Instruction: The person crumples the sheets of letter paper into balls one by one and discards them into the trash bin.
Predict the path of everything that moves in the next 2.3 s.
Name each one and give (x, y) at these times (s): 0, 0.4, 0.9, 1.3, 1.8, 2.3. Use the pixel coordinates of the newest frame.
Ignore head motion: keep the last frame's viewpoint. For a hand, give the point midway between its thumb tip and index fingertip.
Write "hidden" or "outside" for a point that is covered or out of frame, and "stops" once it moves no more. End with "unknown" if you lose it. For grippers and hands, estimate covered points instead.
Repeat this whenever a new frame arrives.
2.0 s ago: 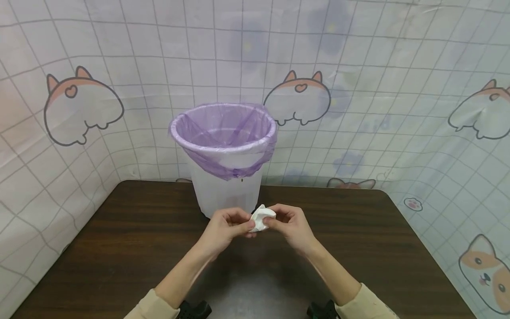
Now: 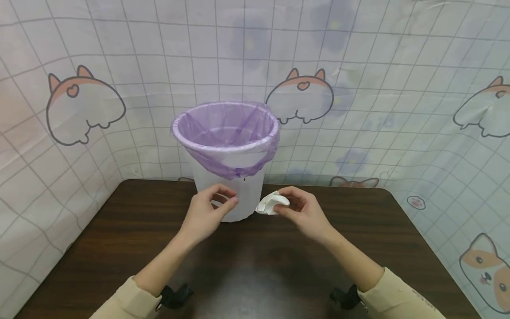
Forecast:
crumpled white paper: (272, 204) (278, 188) (285, 163) (283, 135) (265, 109) hidden
left hand: (237, 195) (186, 150) (184, 138) stops
right hand: (273, 203) (280, 187) (285, 163) (284, 136) (267, 113) (254, 115)

